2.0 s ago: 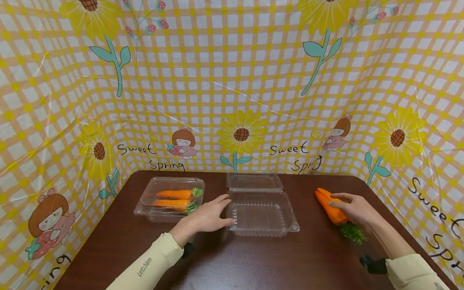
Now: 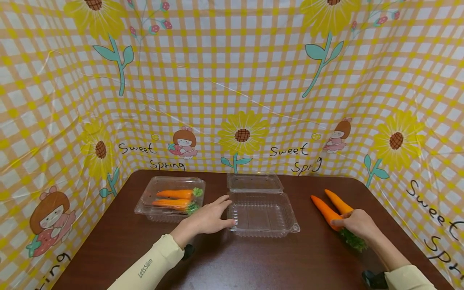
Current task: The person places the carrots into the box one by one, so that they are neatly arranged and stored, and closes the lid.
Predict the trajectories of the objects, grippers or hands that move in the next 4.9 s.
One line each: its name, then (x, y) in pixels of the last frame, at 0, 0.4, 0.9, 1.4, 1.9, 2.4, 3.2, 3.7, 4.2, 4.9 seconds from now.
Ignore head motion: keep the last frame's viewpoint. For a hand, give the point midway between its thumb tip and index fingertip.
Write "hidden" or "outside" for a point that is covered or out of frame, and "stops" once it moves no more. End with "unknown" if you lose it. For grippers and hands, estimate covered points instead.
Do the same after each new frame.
dark orange carrot: (328, 213) (325, 211) (316, 200) (292, 188) (263, 192) (254, 199) (255, 207) stops
right hand: (346, 223) (342, 218) (334, 206) (311, 193) (285, 194) (276, 198) (278, 205) (280, 200) (302, 194) (333, 197)

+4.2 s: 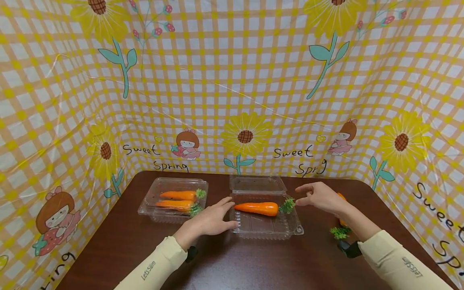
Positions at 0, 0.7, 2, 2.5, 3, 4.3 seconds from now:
light orange carrot: (344, 208) (344, 208) (344, 210) (336, 205) (329, 200) (271, 203)
right hand: (305, 196) (337, 200) (355, 220) unknown

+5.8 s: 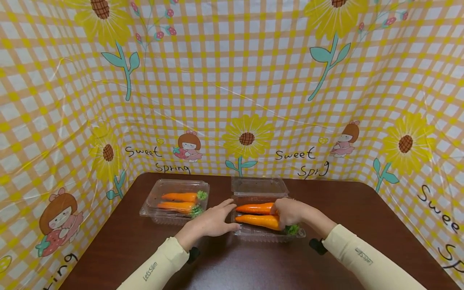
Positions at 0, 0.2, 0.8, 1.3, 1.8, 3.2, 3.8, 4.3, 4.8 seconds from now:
right hand: (286, 220) (285, 217) (290, 192) (295, 186) (295, 189) (302, 179) (305, 185) (308, 198) (306, 208)

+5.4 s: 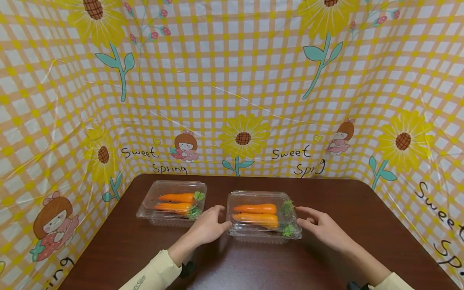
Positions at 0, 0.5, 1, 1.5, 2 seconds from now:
left hand: (242, 215) (243, 230) stops
right hand: (306, 213) (315, 231) (311, 233) (306, 231) unknown

